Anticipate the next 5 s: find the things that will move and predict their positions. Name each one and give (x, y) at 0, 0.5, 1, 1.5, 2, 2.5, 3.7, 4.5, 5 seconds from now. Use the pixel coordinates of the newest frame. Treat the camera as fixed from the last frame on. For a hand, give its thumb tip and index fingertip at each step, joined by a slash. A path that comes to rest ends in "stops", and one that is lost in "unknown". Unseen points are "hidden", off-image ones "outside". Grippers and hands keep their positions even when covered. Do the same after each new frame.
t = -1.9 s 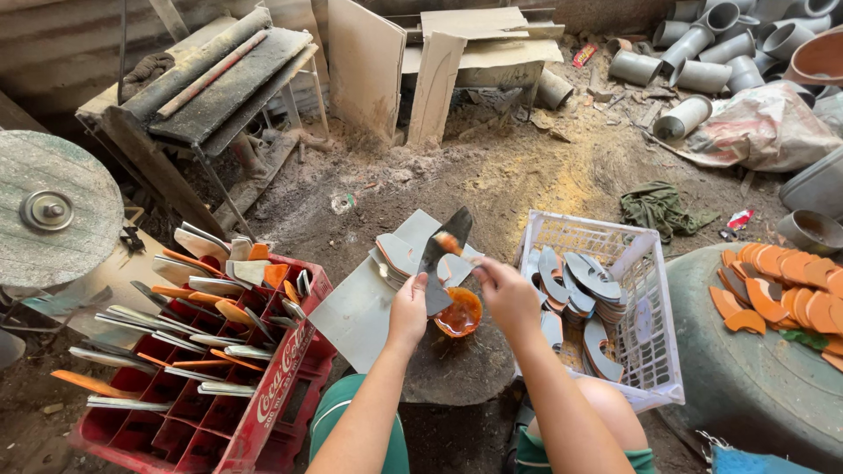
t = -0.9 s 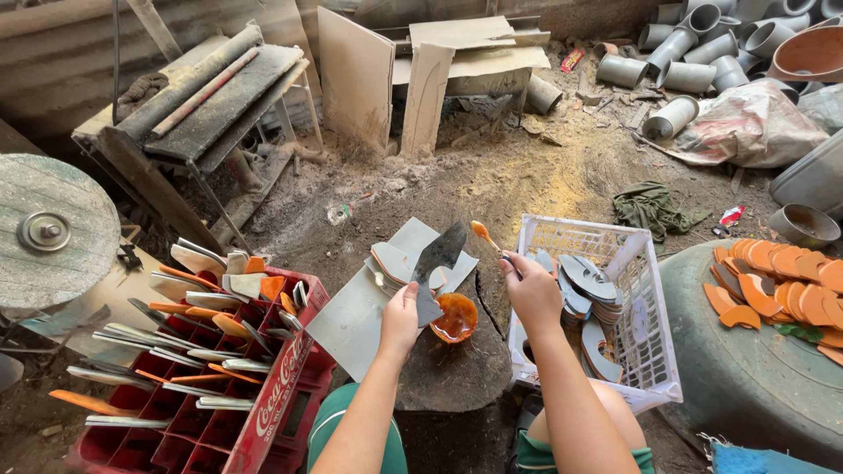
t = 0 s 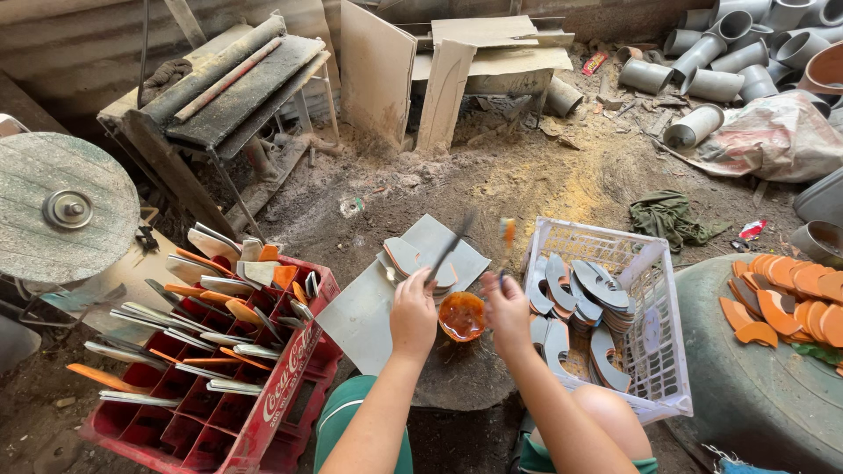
dark gray curved plastic piece: (447, 252) (466, 282) (418, 246) (452, 271) (439, 291) (440, 291) (448, 277) (441, 283) (395, 267)
glue-coated toothbrush: (506, 257) (559, 250) (500, 257) (538, 239) (499, 292) (481, 290) (497, 260) (493, 276) (495, 259)
left hand: (430, 286)/(427, 273) (417, 290)/(431, 268) (417, 278)/(423, 276) (415, 291)/(418, 279) (409, 293)/(418, 285) (414, 295)/(423, 290) (415, 294)/(424, 286) (412, 293)/(420, 287) (430, 280)/(416, 276)
right hand: (490, 276)/(485, 290) (550, 260)/(534, 266) (493, 273)/(482, 281) (535, 260)/(519, 263) (509, 308)/(504, 291) (491, 307)/(490, 290) (513, 277)/(508, 264) (512, 292)/(503, 283) (478, 283)/(474, 287)

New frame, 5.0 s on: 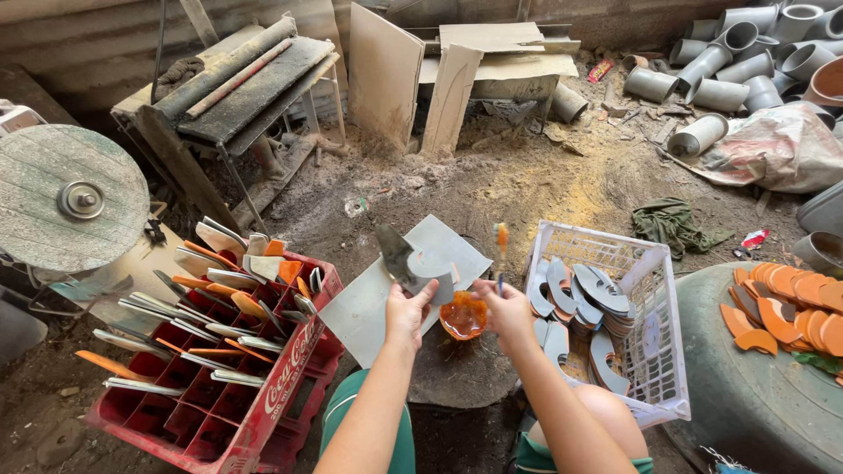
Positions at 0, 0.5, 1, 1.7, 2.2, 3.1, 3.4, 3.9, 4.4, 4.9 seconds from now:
dark gray curved plastic piece: (402, 267) (453, 261) (487, 300) (472, 300) (440, 280) (435, 273) (439, 274) (450, 275) stops
glue-coated toothbrush: (501, 262) (519, 256) (517, 255) (499, 258) (483, 324) (520, 265) (489, 296) (471, 312) (489, 284) (473, 302)
left hand: (435, 281)/(421, 276) (451, 291)/(459, 291) (447, 332)/(457, 289) (438, 338)/(443, 310) (430, 320)/(425, 295) (429, 309)/(427, 287) (431, 312)/(428, 292) stops
right hand: (483, 285)/(478, 290) (494, 275)/(491, 278) (505, 275)/(505, 288) (494, 277)/(501, 293) (494, 332)/(498, 323) (532, 288)/(530, 283) (498, 313)/(502, 307) (487, 318)/(490, 307) (499, 302)/(504, 296) (489, 314)/(491, 307)

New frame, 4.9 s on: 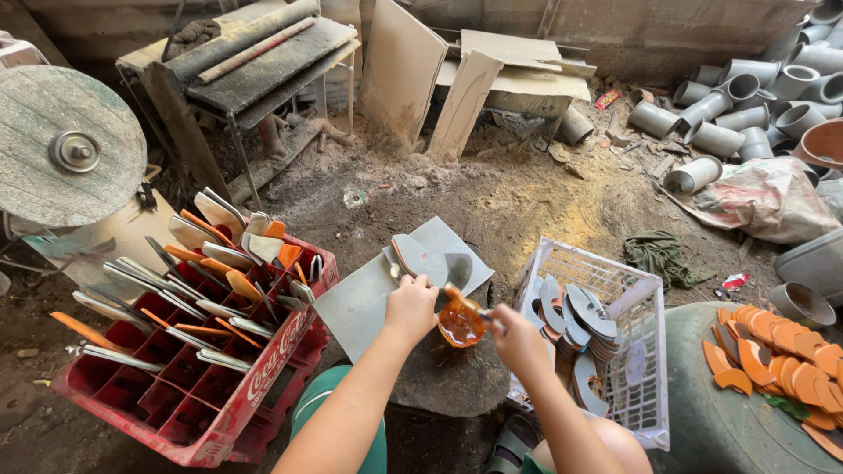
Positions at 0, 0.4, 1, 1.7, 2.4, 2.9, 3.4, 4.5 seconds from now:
dark gray curved plastic piece: (456, 275) (456, 279) (472, 275) (461, 284) (464, 294) (470, 297) (469, 304) (461, 296)
glue-coated toothbrush: (474, 308) (480, 303) (484, 331) (507, 295) (497, 296) (492, 297) (499, 302) (501, 297)
left hand: (431, 314)/(434, 296) (431, 319)/(432, 303) (442, 310)/(448, 287) (435, 315)/(443, 296) (431, 314)/(443, 304) (436, 318)/(446, 305) (433, 319)/(445, 311) (426, 318)/(437, 305)
right hand: (489, 322)/(490, 315) (491, 319)/(492, 315) (488, 337)/(498, 337) (516, 311)/(522, 307) (505, 311)/(514, 310) (508, 313)/(508, 308) (516, 321)/(514, 313) (509, 314)/(516, 309)

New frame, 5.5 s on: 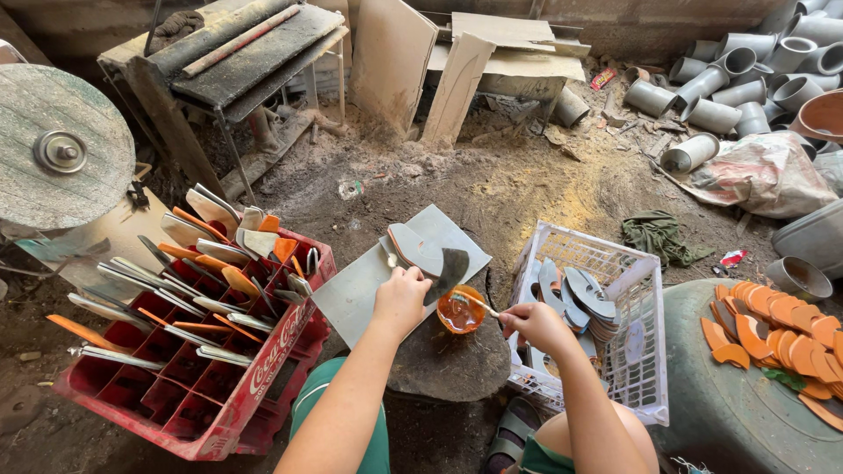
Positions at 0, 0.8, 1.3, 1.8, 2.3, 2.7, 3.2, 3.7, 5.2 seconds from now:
dark gray curved plastic piece: (449, 274) (448, 272) (442, 270) (447, 276) (457, 282) (465, 293) (465, 295) (450, 280) (447, 280)
glue-coated toothbrush: (486, 308) (502, 275) (501, 293) (516, 272) (487, 299) (500, 285) (497, 284) (471, 314) (481, 312)
left hand: (418, 304)/(427, 289) (419, 302)/(426, 291) (415, 299)/(421, 290) (419, 299)/(426, 293) (424, 304)/(436, 293) (427, 313)/(438, 304) (428, 308)/(438, 303) (423, 312)/(426, 302) (444, 291)/(453, 279)
right hand: (504, 319)/(503, 323) (510, 294)/(513, 289) (514, 307)/(510, 310) (524, 296)/(523, 284) (500, 311)/(504, 306) (507, 295)/(512, 292) (506, 298)/(512, 294) (486, 322)/(487, 317) (487, 319)/(493, 317)

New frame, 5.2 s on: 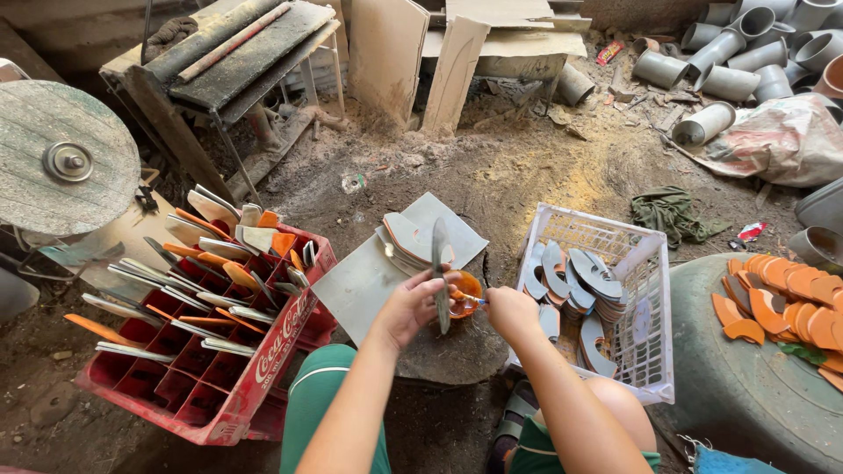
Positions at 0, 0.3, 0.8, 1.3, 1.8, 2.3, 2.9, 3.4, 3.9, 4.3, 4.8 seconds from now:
dark gray curved plastic piece: (439, 270) (428, 317) (428, 276) (420, 278) (432, 282) (426, 273) (426, 272) (433, 276) (433, 280) (431, 276) (417, 267)
glue-coated toothbrush: (477, 300) (486, 277) (515, 254) (495, 265) (469, 276) (473, 269) (492, 258) (478, 262) (467, 271) (475, 267) (491, 262)
left hand: (435, 281)/(446, 268) (417, 319)/(435, 306) (412, 266)/(435, 254) (406, 267)/(434, 264) (422, 269)/(447, 270) (417, 270)/(440, 269) (413, 269)/(438, 266) (424, 274)/(447, 278) (425, 276)/(447, 277) (421, 276)/(443, 274) (404, 265)/(428, 261)
right hand: (483, 308)/(489, 305) (498, 291)/(501, 290) (530, 275)/(523, 283) (503, 285)/(505, 281) (477, 293)/(483, 292) (476, 289)/(482, 288) (498, 282)/(498, 283) (479, 282)/(481, 278) (472, 288)/(478, 285) (477, 287)/(483, 286) (502, 284)/(501, 284)

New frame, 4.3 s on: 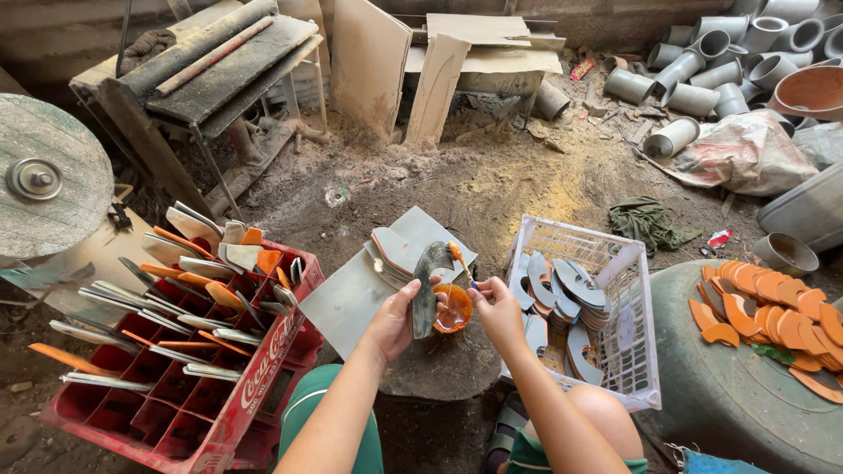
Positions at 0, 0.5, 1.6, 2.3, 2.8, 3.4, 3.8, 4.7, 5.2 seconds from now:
dark gray curved plastic piece: (424, 283) (409, 274) (424, 285) (416, 280) (423, 285) (426, 286) (421, 281) (408, 273) (424, 287)
glue-coated toothbrush: (468, 273) (484, 267) (473, 279) (475, 285) (472, 274) (478, 274) (478, 285) (486, 290) (478, 269)
left hand: (415, 283)/(437, 281) (397, 272)/(421, 268) (414, 280)/(437, 282) (406, 275)/(427, 274) (413, 279)/(434, 282) (416, 282)/(438, 286) (411, 279)/(433, 279) (396, 272)/(418, 269) (412, 286)/(437, 284)
right hand: (470, 292)/(476, 291) (496, 288)/(494, 289) (484, 289)/(489, 283) (493, 299)/(490, 301) (483, 292)/(487, 283) (484, 287)/(487, 282) (484, 295)/(489, 293) (495, 302)/(499, 296) (482, 282)/(489, 278)

